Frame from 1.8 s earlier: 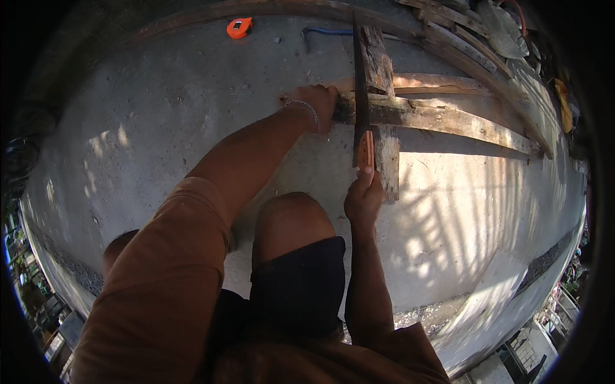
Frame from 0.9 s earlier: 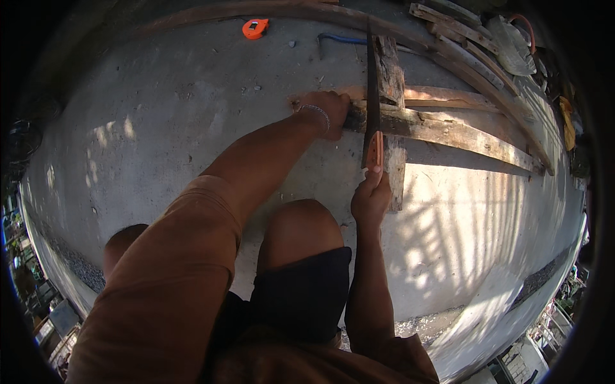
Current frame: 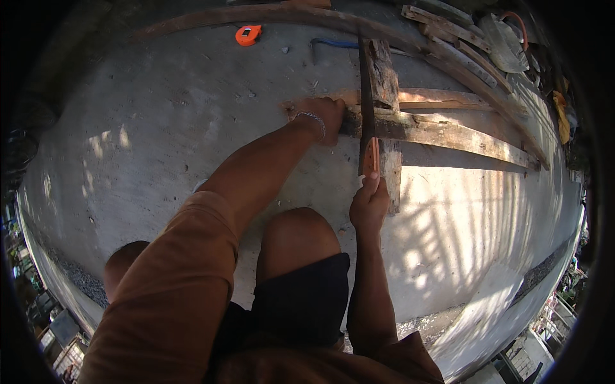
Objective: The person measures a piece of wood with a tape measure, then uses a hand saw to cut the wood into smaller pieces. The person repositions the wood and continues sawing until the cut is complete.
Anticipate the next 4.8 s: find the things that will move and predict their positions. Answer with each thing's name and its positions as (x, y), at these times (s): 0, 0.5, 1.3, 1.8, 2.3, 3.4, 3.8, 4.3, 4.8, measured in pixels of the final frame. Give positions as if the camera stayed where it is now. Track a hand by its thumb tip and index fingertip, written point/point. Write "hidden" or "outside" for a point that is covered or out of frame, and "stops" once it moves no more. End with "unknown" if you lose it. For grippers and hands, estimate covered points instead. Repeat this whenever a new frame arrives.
hand saw with orange handle: (367, 120) (368, 135) (368, 156) (370, 128) (371, 139) (367, 190) (372, 123) (369, 104) (370, 120)
right hand: (372, 191)/(363, 201) (366, 209)/(359, 216) (375, 216)/(365, 224) (380, 198)/(370, 207) (376, 210)/(366, 217) (374, 225)/(367, 222) (376, 202)/(367, 206) (376, 172)/(365, 184) (376, 189)/(365, 196)

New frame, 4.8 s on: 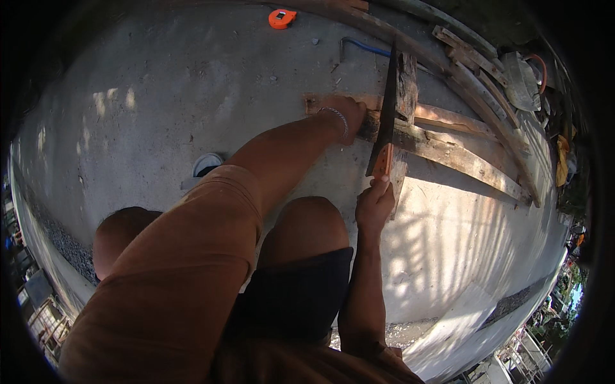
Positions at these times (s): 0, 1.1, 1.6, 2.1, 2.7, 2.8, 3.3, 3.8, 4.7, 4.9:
hand saw with orange handle: (386, 127) (367, 229) (370, 230) (372, 224) (380, 156) (387, 123) (389, 111) (387, 122) (388, 111) (369, 226)
right hand: (380, 193)/(367, 198) (371, 267)/(356, 264) (371, 271)/(359, 264) (373, 267)/(359, 265) (376, 226)/(366, 229) (380, 199)/(369, 203) (385, 175)/(371, 185) (385, 188)/(369, 196) (383, 182)/(371, 187) (370, 267)/(357, 264)

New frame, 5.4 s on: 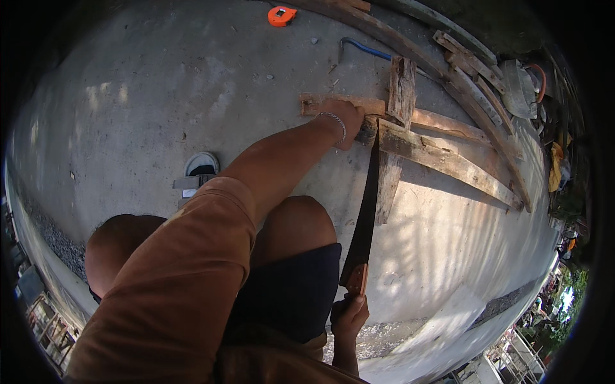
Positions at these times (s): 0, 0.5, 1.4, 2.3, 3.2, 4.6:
hand saw with orange handle: (363, 228) (366, 214) (361, 230) (359, 223) (366, 192) (363, 205)
right hand: (368, 267)/(350, 268) (370, 257)/(353, 260) (363, 269)/(351, 260) (360, 260)/(348, 257) (364, 240)/(354, 235) (368, 234)/(357, 227)

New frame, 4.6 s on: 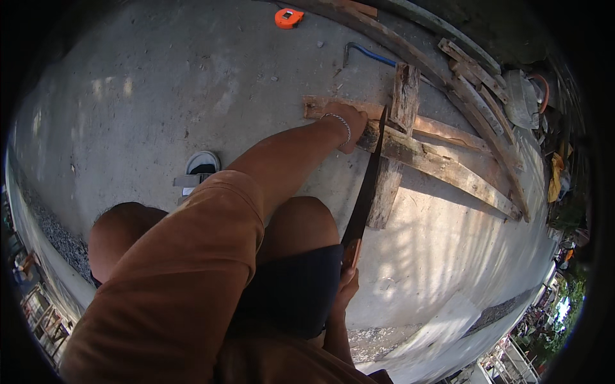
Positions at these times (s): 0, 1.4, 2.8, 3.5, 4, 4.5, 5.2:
hand saw with orange handle: (362, 207) (369, 189) (373, 175) (373, 178) (376, 171) (383, 153) (386, 138)
left hand: (341, 144)/(349, 121) (340, 139)/(348, 117) (341, 141)/(349, 120) (341, 138)/(349, 117) (341, 142)/(351, 116) (338, 139)/(345, 118) (330, 130)/(343, 102)
right hand: (366, 236)/(356, 229) (363, 238)/(351, 236) (363, 227)/(351, 227) (364, 229)/(351, 232) (370, 224)/(355, 229) (372, 215)/(359, 221) (355, 163)/(351, 168)

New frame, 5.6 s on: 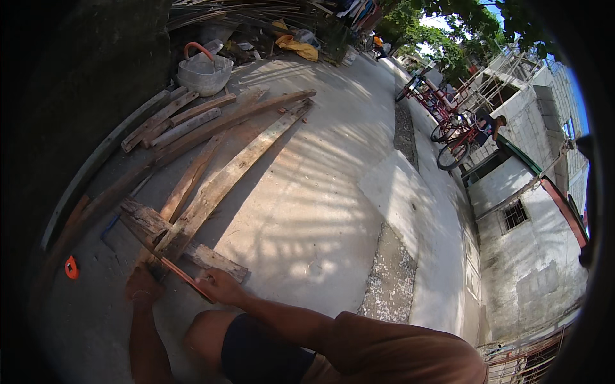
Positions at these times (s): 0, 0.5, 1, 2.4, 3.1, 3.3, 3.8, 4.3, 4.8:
hand saw with orange handle: (163, 259) (153, 257) (153, 257) (153, 252) (168, 262) (218, 313) (210, 315) stops
left hand: (160, 287)/(144, 267) (163, 285)/(149, 271) (176, 278)/(153, 254) (165, 284)/(150, 269) stops
right hand: (200, 279)/(207, 279) (238, 297)/(247, 299) (220, 262)/(225, 259) (194, 267)/(194, 271) (223, 288)/(224, 293) (264, 321)/(258, 315) (256, 320)/(249, 312) stops

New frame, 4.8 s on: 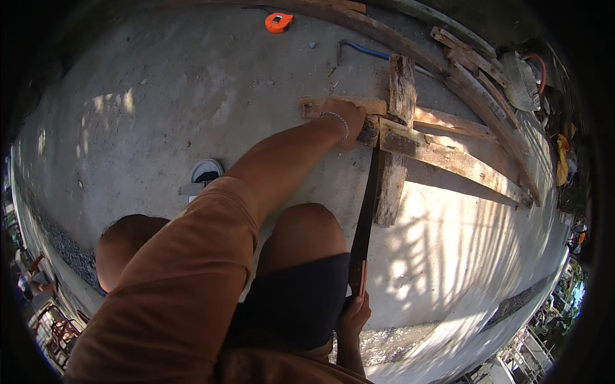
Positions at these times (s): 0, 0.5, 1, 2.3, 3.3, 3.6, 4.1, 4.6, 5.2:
hand saw with orange handle: (363, 226) (367, 215) (370, 215) (361, 226) (366, 235) (377, 159) (369, 185) (362, 207) (362, 224)
right hand: (365, 275)/(362, 256) (374, 259)/(364, 245) (375, 262)/(365, 254) (361, 262)/(358, 247) (368, 267)/(362, 250) (373, 219)/(366, 214) (365, 235)/(359, 230) (361, 247)/(355, 237) (361, 256)/(358, 245)

